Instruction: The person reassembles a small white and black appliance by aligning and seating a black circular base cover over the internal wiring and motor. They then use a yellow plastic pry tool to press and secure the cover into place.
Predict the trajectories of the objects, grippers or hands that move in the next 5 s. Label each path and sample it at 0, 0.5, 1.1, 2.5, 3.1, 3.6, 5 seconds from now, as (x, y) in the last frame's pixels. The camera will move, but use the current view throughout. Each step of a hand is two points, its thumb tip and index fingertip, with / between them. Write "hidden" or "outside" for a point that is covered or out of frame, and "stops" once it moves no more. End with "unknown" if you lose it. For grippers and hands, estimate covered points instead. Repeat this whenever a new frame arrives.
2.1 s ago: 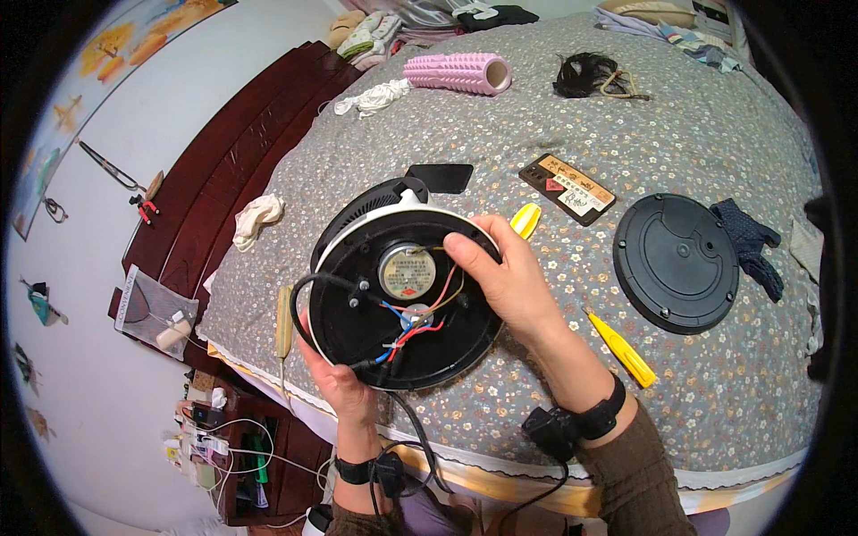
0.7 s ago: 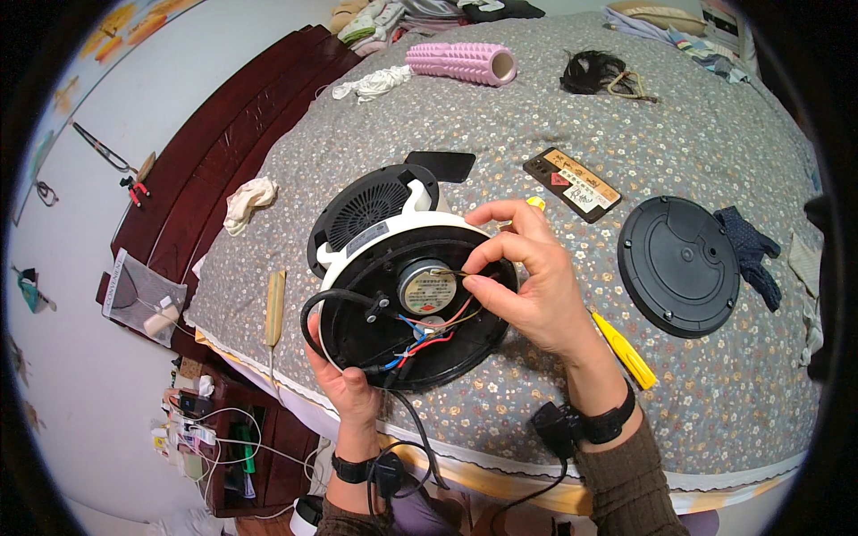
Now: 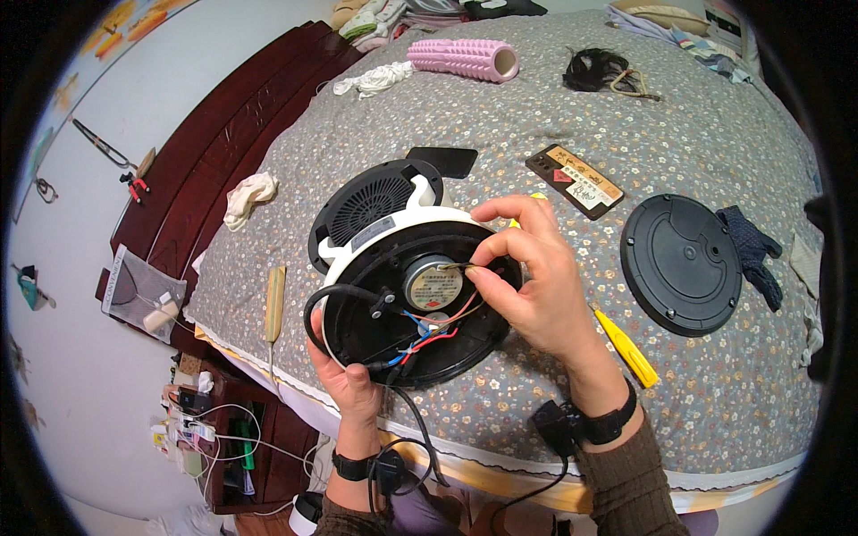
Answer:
left hand: (355, 374)/(315, 308) (355, 373)/(317, 308) (350, 372)/(310, 306) (351, 366)/(310, 301) (367, 364)/(322, 299) (369, 360)/(327, 296) (339, 348)/(282, 263)
right hand: (476, 273)/(489, 267) (485, 269)/(493, 256) (510, 260)/(505, 241) (489, 276)/(495, 228) (494, 272)/(494, 224) (494, 275)/(491, 220) (515, 236)/(510, 178)

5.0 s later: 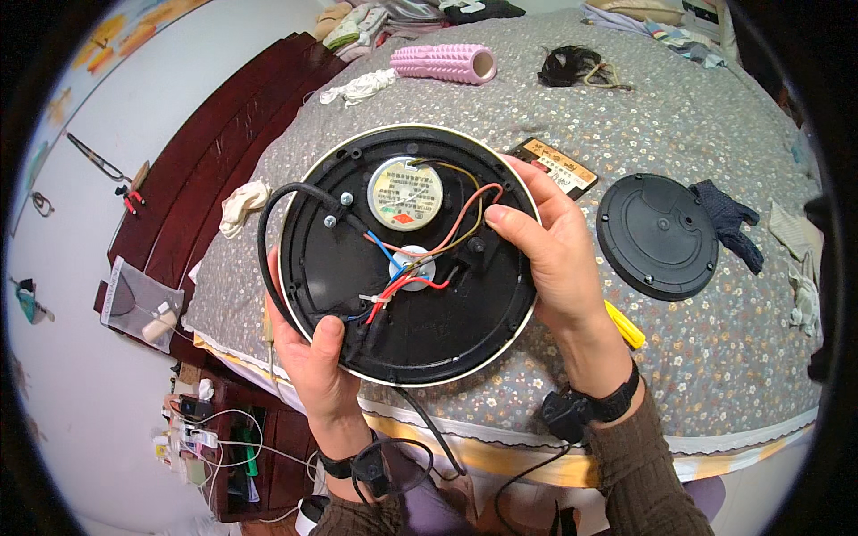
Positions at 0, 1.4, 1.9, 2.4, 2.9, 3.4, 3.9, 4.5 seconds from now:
left hand: (339, 316)/(284, 251) (377, 359)/(298, 246) (376, 347)/(300, 250) (348, 320)/(299, 251) (364, 317)/(302, 254) (387, 340)/(304, 254) (295, 319)/(304, 264) (340, 321)/(306, 263)
right hand: (491, 210)/(484, 163) (511, 201)/(504, 158) (513, 195)/(508, 157) (511, 198)/(505, 157) (501, 207)/(497, 166) stops

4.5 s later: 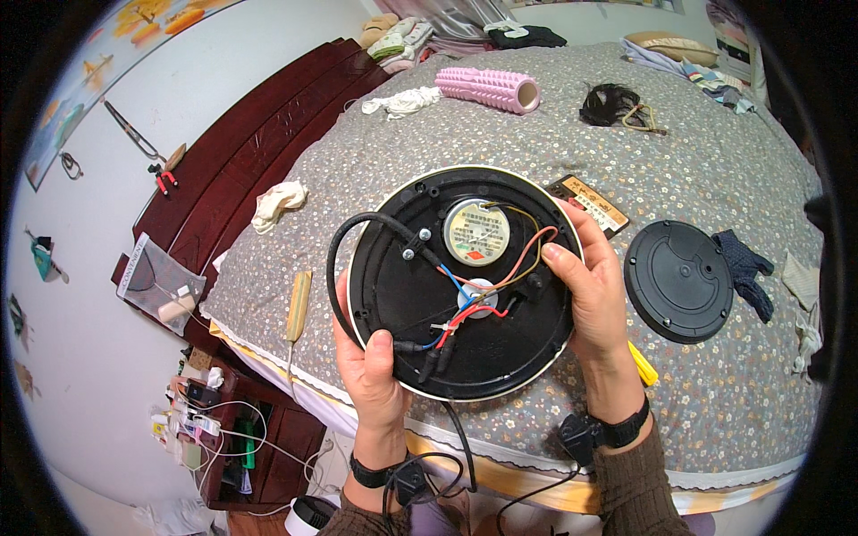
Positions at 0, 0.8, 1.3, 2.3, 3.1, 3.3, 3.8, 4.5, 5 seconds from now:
white and black fan appliance: (465, 283) (462, 283) (456, 284) (477, 289) (484, 291) (485, 291) (480, 286) stops
left hand: (386, 332)/(353, 272) (368, 325)/(346, 277) (360, 325)/(343, 278) (388, 337)/(361, 282) (405, 343)/(369, 284) unknown
right hand: (547, 248)/(546, 203) (540, 257)/(540, 204) (526, 278)/(530, 198) (549, 255)/(537, 235) (550, 245)/(554, 237) (544, 248)/(551, 237) (572, 241)/(554, 202) (547, 261)/(525, 219) (555, 245)/(528, 218)

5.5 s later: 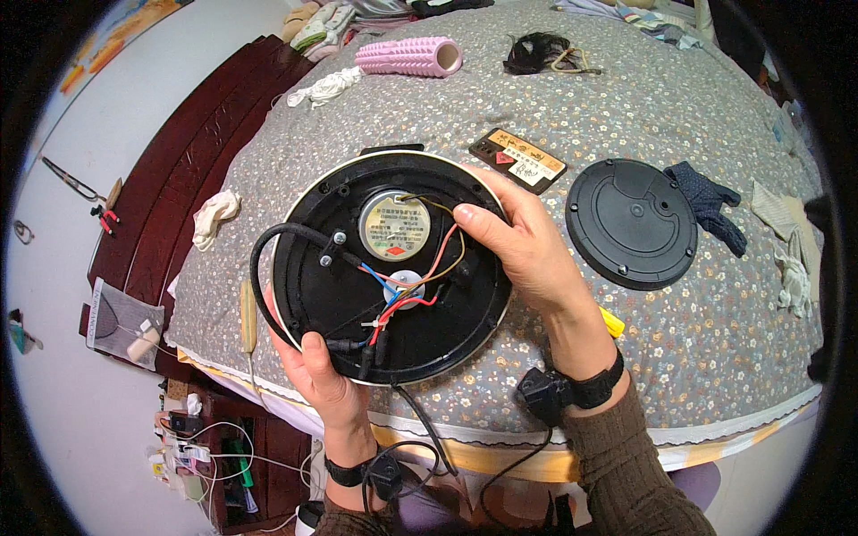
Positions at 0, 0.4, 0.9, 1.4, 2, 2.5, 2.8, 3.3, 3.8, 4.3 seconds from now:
white and black fan appliance: (391, 268) (390, 267) (382, 265) (385, 264) (393, 269) (393, 268) (389, 266) (388, 261) (390, 246) (396, 246)
left hand: (306, 334)/(279, 286) (304, 332)/(280, 284) (303, 331)/(278, 283) (296, 330)/(278, 288) (312, 335)/(281, 286) (307, 332)/(283, 284) (304, 329)/(278, 284) (311, 323)/(283, 280) (371, 356)/(284, 276) (377, 343)/(292, 277)
right hand: (455, 207)/(439, 178) (456, 231)/(445, 161) (432, 291)/(468, 148) (445, 284)/(456, 155) (466, 236)/(451, 168) (461, 232)/(449, 165) (463, 268)/(450, 159) (435, 279)/(473, 143) (433, 249)/(474, 146) (444, 258)/(474, 150)

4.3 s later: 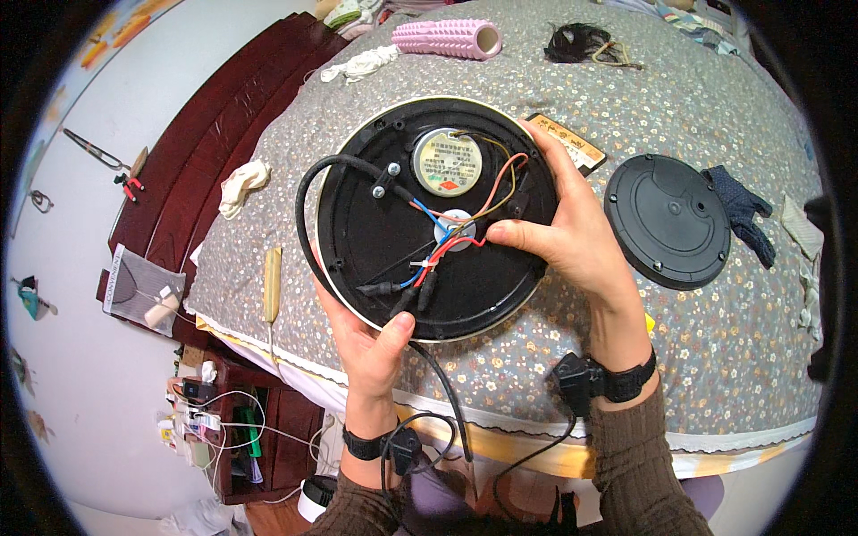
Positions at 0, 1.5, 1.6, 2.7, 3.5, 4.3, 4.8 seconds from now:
white and black fan appliance: (436, 218) (386, 254) (387, 254) (434, 251) (463, 253) stops
left hand: (409, 317)/(324, 244) (424, 388)/(442, 358) (421, 376)/(429, 346) (462, 328)/(420, 276) (438, 277)/(400, 188) (438, 239)/(409, 194) (458, 245)/(419, 193)
right hand: (485, 234)/(519, 129) (494, 254)/(477, 239) (494, 256)/(480, 244) (588, 284)/(593, 256) (524, 291)/(543, 256) (522, 246)/(514, 227) (523, 243)/(514, 232)

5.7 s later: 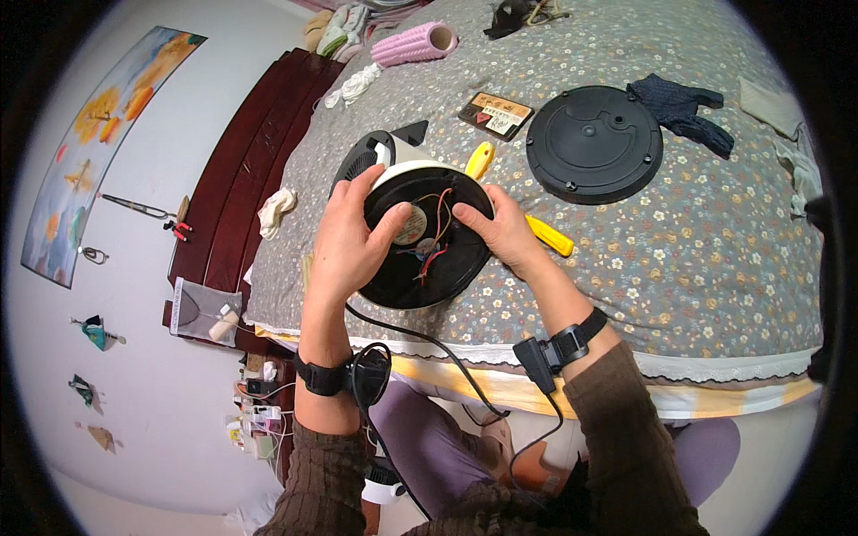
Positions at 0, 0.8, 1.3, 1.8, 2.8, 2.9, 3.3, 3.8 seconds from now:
white and black fan appliance: (413, 224) (412, 226) (416, 227) (409, 224) (414, 214) (417, 212) (424, 200) (422, 193)
left hand: (409, 206)/(378, 170) (409, 211)/(380, 173) (408, 230)/(378, 173) (356, 257)/(293, 220) (453, 294)/(437, 277) (458, 293)/(440, 275) (461, 289)/(433, 269) (461, 286)/(430, 263)
right hand: (452, 206)/(464, 198) (449, 206)/(462, 207) (452, 207)/(462, 201) (458, 226)/(457, 191) (485, 212)/(487, 192) (490, 211)/(490, 191) (507, 200)/(502, 187) (528, 146)/(506, 165)

